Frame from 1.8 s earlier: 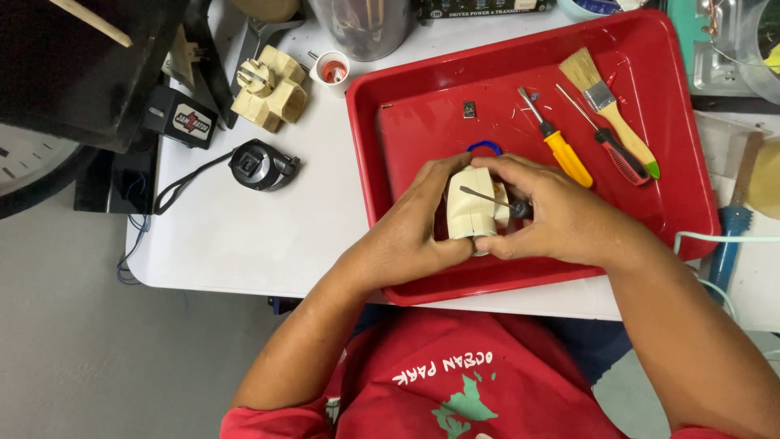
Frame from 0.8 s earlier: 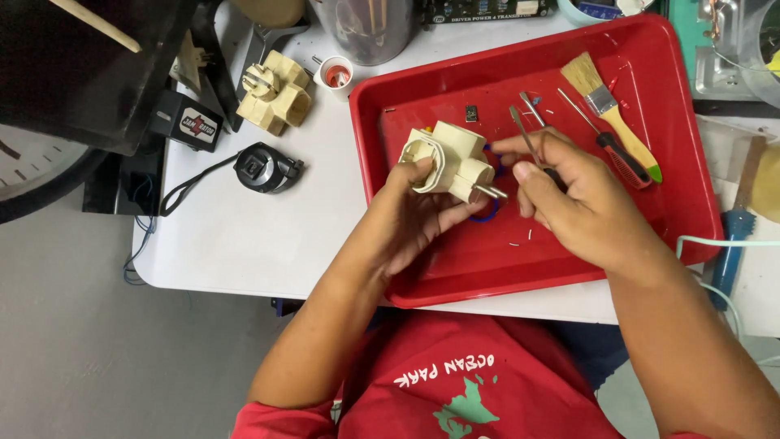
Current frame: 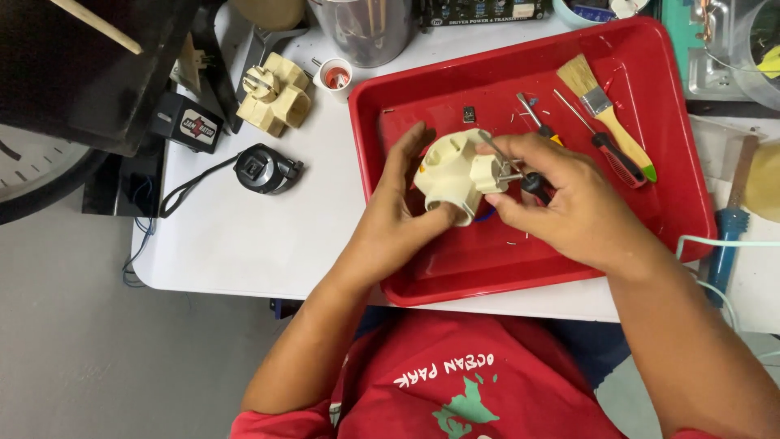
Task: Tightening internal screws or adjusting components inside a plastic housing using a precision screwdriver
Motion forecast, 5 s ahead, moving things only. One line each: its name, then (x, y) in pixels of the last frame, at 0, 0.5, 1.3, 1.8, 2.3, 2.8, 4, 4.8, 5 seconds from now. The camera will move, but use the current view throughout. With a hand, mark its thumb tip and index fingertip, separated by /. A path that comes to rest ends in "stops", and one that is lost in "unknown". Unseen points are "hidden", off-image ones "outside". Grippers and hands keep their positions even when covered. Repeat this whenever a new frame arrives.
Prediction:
cream multi-socket plug adapter with orange indicator: (456, 174) (454, 195) (459, 195) (459, 194) (458, 192) (458, 191) (493, 194) stops
flat screwdriver with black and red handle: (524, 177) (536, 178) (509, 208) (505, 204) (508, 209) (544, 202) (542, 176) stops
left hand: (458, 209)/(430, 128) (463, 229)/(450, 154) (472, 230)/(454, 149) (473, 228)/(455, 148) (471, 228)/(451, 139) (477, 228)/(438, 137) (487, 224)/(464, 154) (492, 230)/(466, 159) (489, 226)/(468, 162)
right hand: (491, 202)/(480, 152) (512, 183)/(491, 135) (477, 240)/(475, 150) (481, 238)/(473, 147) (479, 244)/(475, 146) (503, 214)/(498, 141) (527, 152)/(507, 151) (522, 163)/(508, 155) (524, 166)/(508, 156)

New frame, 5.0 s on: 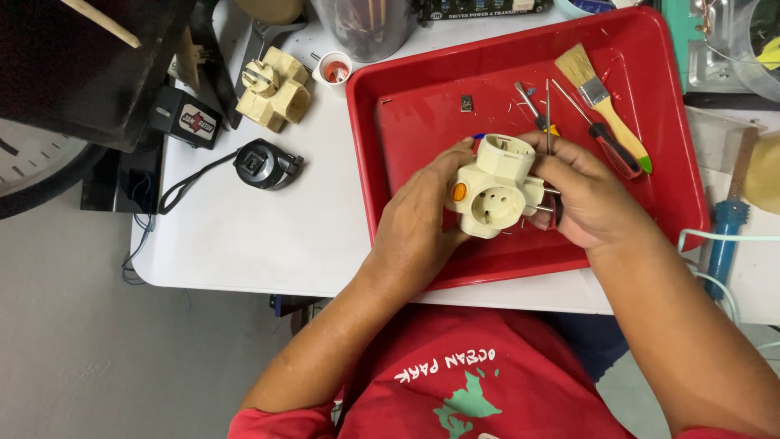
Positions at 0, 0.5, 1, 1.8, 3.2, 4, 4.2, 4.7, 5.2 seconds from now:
cream multi-socket plug adapter with orange indicator: (494, 188) (494, 188) (494, 189) (501, 153) (460, 157) (442, 147) (454, 155) (451, 142) (444, 147)
flat screwdriver with black and red handle: (551, 171) (549, 170) (550, 164) (575, 153) (529, 198) (567, 189) (549, 168) (512, 138) (499, 147)
left hand: (492, 219)/(472, 155) (485, 220)/(472, 154) (488, 218)/(468, 152) (475, 199)/(471, 154) (490, 190)/(444, 119) (435, 154)/(437, 120) (477, 199)/(437, 101) (454, 194)/(442, 78) (463, 185)/(445, 96)
right hand: (526, 160)/(511, 150) (531, 157)/(512, 149) (532, 162)/(511, 142) (517, 158)/(533, 120) (504, 195)/(502, 148) (540, 180)/(524, 150) (527, 160)/(507, 124) (463, 188)/(471, 97) (469, 174)/(465, 108)

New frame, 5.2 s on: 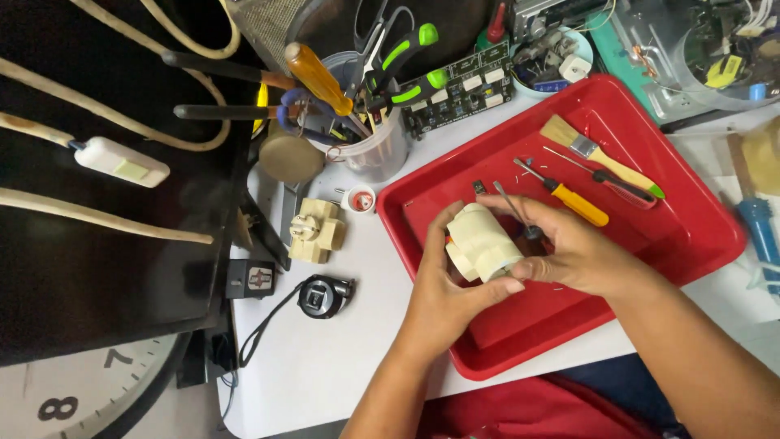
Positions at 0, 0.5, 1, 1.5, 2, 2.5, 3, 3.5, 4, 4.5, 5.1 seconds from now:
flat screwdriver with black and red handle: (528, 228) (537, 221) (534, 221) (533, 229) (526, 228) (527, 230) (526, 230) (575, 260) (564, 261) (551, 259) (548, 262)
left hand: (517, 280)/(466, 202) (510, 274)/(464, 200) (530, 283)/(485, 219) (519, 279)/(482, 218) (520, 285)/(487, 216) (514, 281)/(485, 217) (519, 280)/(479, 217) (507, 272)/(477, 225) (512, 267)/(486, 231) (513, 269)/(485, 231) (516, 271)/(483, 238)
right hand: (515, 264)/(482, 199) (516, 274)/(487, 195) (524, 276)/(489, 218) (518, 274)/(484, 216) (522, 271)/(482, 222) (517, 274)/(483, 227) (519, 274)/(479, 220) (564, 269)/(528, 240) (570, 279)/(530, 240) (578, 280)/(537, 245) (580, 284)/(542, 255)

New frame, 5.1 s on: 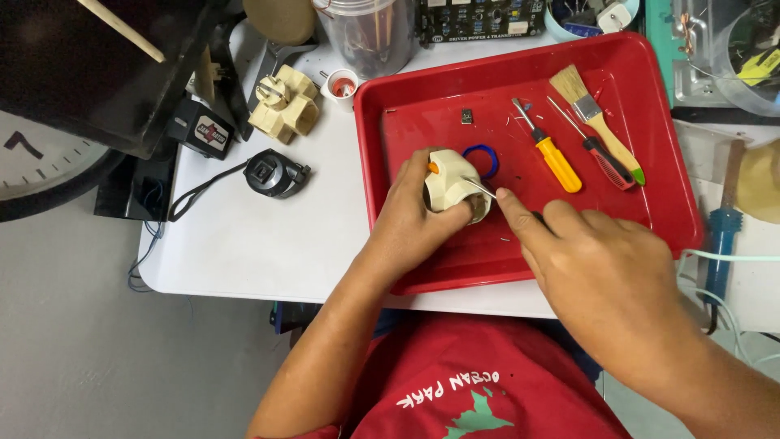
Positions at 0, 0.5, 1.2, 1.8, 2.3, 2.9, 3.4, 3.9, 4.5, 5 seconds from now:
flat screwdriver with black and red handle: (509, 205) (515, 209) (534, 220) (519, 218) (517, 225) (507, 226) (511, 220) (506, 219) (512, 223) (543, 233)
left hand: (474, 203)/(454, 166) (476, 202)/(451, 166) (468, 191)/(454, 160) (464, 191)/(463, 162) (470, 207)/(463, 159) (473, 203)/(459, 159) (466, 197)/(461, 163) (470, 200)/(467, 164) (471, 200)/(458, 162) (476, 224)/(454, 141)
right hand: (533, 236)/(506, 195) (540, 246)/(501, 192) (536, 243)/(529, 212) (525, 243)/(499, 195) (527, 248)/(498, 204) (516, 249)/(492, 201) (513, 241)/(497, 199) (505, 239)/(493, 198) (504, 234)/(491, 205) (533, 244)/(532, 216)

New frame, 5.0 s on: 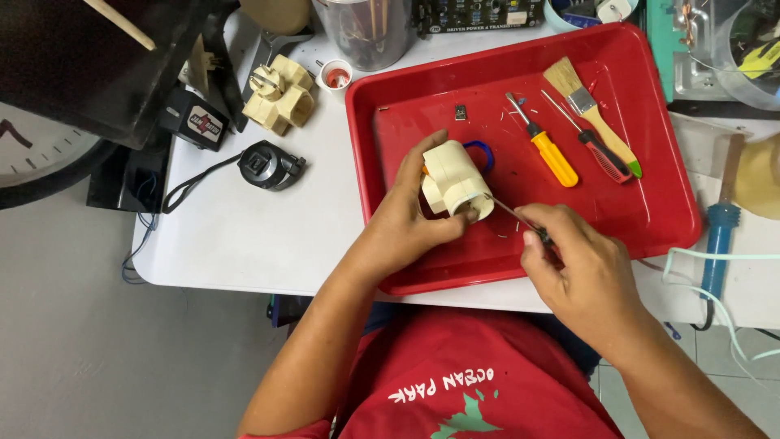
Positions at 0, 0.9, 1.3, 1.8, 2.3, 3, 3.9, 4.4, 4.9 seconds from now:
cream multi-socket plug adapter with orange indicator: (456, 182) (468, 198) (463, 197) (465, 209) (463, 199) (463, 198) (458, 181) (462, 186) (465, 191)
flat screwdriver with black and red handle: (536, 229) (513, 219) (515, 207) (516, 194) (515, 200) (507, 235) (561, 234) (564, 245) (551, 232)
left hand: (469, 220)/(448, 136) (473, 236)/(475, 161) (477, 214)/(477, 171) (467, 203)/(476, 196) (473, 210)/(476, 176) (484, 228)/(474, 158) (477, 210)/(461, 147) (480, 219)/(468, 155) (482, 219)/(473, 159)
right hand: (526, 241)/(525, 211) (494, 225)/(484, 173) (483, 210)/(481, 170) (482, 196)/(473, 193) (483, 204)/(478, 188) (494, 229)/(485, 177) (552, 246)/(539, 220) (580, 246)/(529, 222) (557, 226)/(531, 216)

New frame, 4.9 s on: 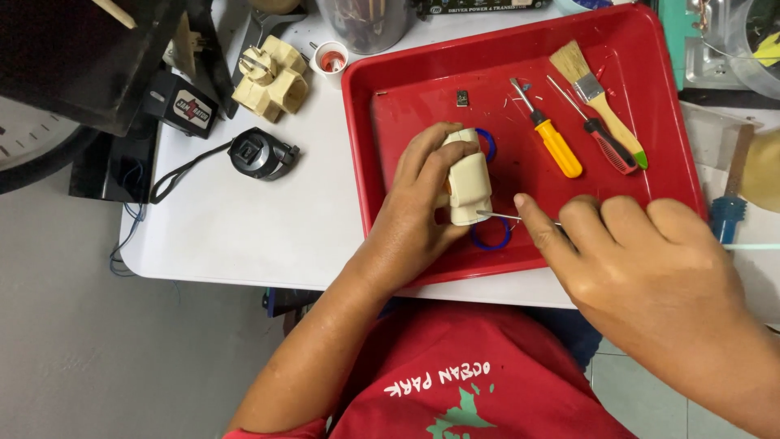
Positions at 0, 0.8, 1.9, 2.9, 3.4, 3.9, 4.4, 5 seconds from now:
cream multi-socket plug adapter with orange indicator: (467, 179) (465, 179) (444, 161) (450, 168) stops
flat screwdriver with black and red handle: (556, 223) (509, 216) (505, 251) (501, 248) (499, 247) (494, 241) stops
left hand: (484, 209)/(476, 146) (481, 202)/(473, 149) (473, 192)/(441, 128) (476, 190)/(446, 137) (475, 192)/(445, 134) (464, 178)/(449, 140) (464, 186)/(447, 137) (471, 191)/(445, 136)
right hand: (563, 217)/(536, 207) (534, 213)/(513, 200) (507, 263)/(478, 203) (504, 256)/(474, 213) (502, 255)/(473, 210) (497, 249)/(470, 213) stops

